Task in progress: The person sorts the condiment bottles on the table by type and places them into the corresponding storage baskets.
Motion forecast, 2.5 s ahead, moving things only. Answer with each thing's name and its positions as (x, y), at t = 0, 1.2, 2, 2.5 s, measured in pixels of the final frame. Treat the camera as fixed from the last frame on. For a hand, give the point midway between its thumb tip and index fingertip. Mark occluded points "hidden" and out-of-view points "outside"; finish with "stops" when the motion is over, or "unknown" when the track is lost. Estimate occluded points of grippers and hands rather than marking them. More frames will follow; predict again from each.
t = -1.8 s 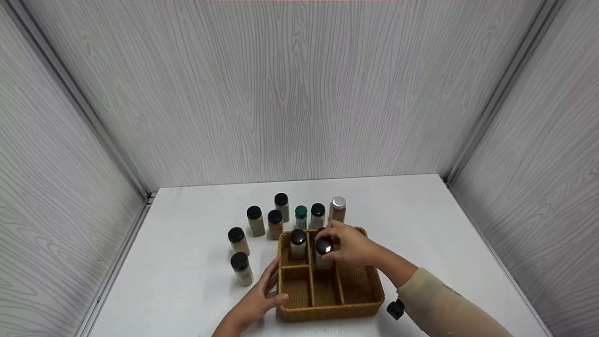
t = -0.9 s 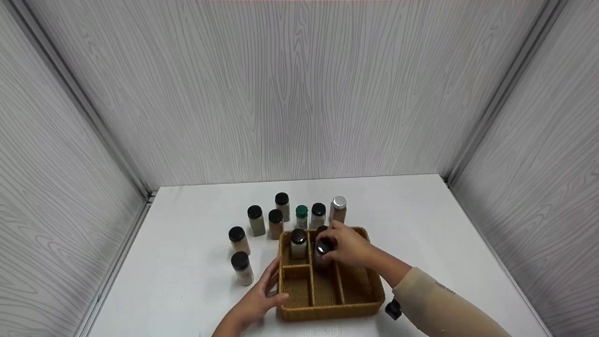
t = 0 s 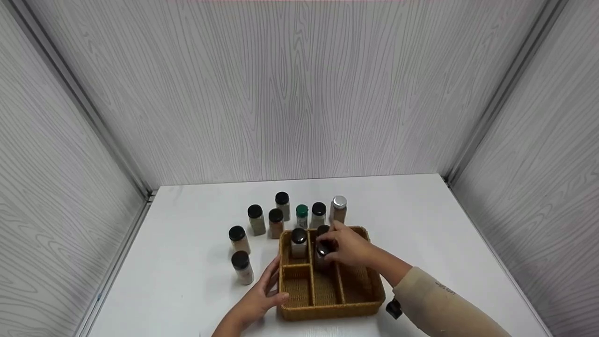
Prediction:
right hand: (316, 245) (325, 240) (343, 199) (348, 188)

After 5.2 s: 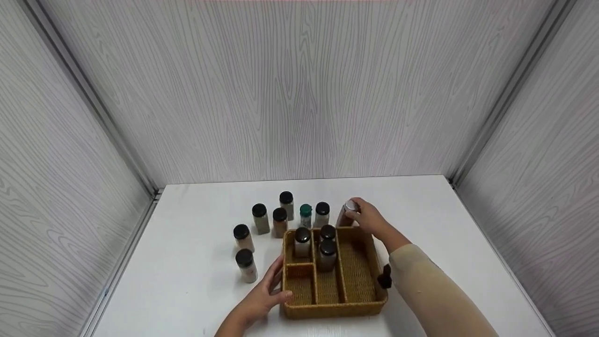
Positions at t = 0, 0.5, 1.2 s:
right hand: (344, 201) (343, 185) (337, 186)

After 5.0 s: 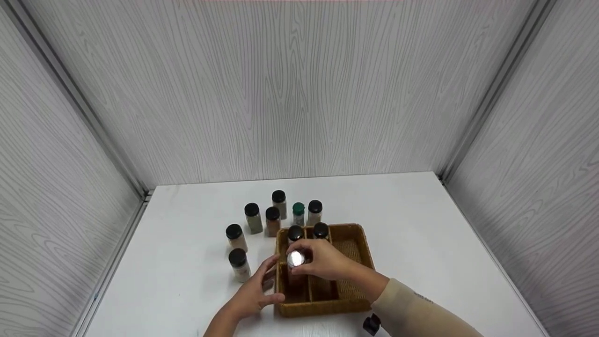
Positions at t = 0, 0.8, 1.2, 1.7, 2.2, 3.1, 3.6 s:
right hand: (285, 259) (286, 266) (286, 266) (287, 265) (296, 253) (316, 202) (318, 196)

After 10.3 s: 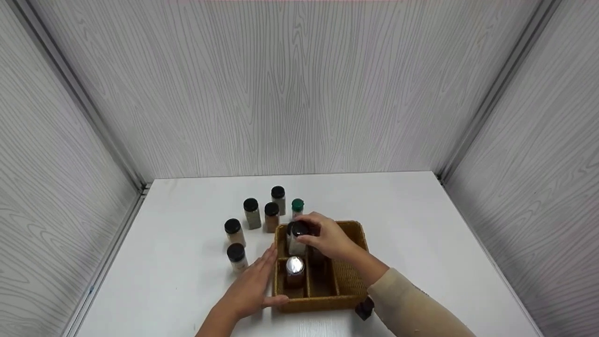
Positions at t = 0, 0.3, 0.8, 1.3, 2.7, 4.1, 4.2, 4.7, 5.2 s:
right hand: (291, 225) (289, 229) (287, 236) (287, 239) (294, 229) (346, 214) (348, 219) (354, 240) (359, 251)

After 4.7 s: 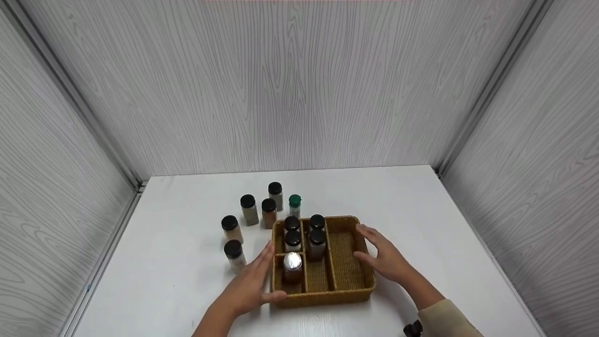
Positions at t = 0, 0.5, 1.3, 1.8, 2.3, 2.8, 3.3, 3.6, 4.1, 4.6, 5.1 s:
black-capped bottle of cream powder: (235, 256) (235, 256) (235, 256) (235, 256) (237, 258) (236, 258) (239, 260) (237, 258) (242, 247) (249, 243) (259, 241)
left hand: (278, 263) (278, 263) (265, 260) (228, 241) (232, 242) (231, 243) (235, 244) (232, 239) (236, 229) (244, 225) (256, 224)
right hand: (351, 235) (357, 246) stops

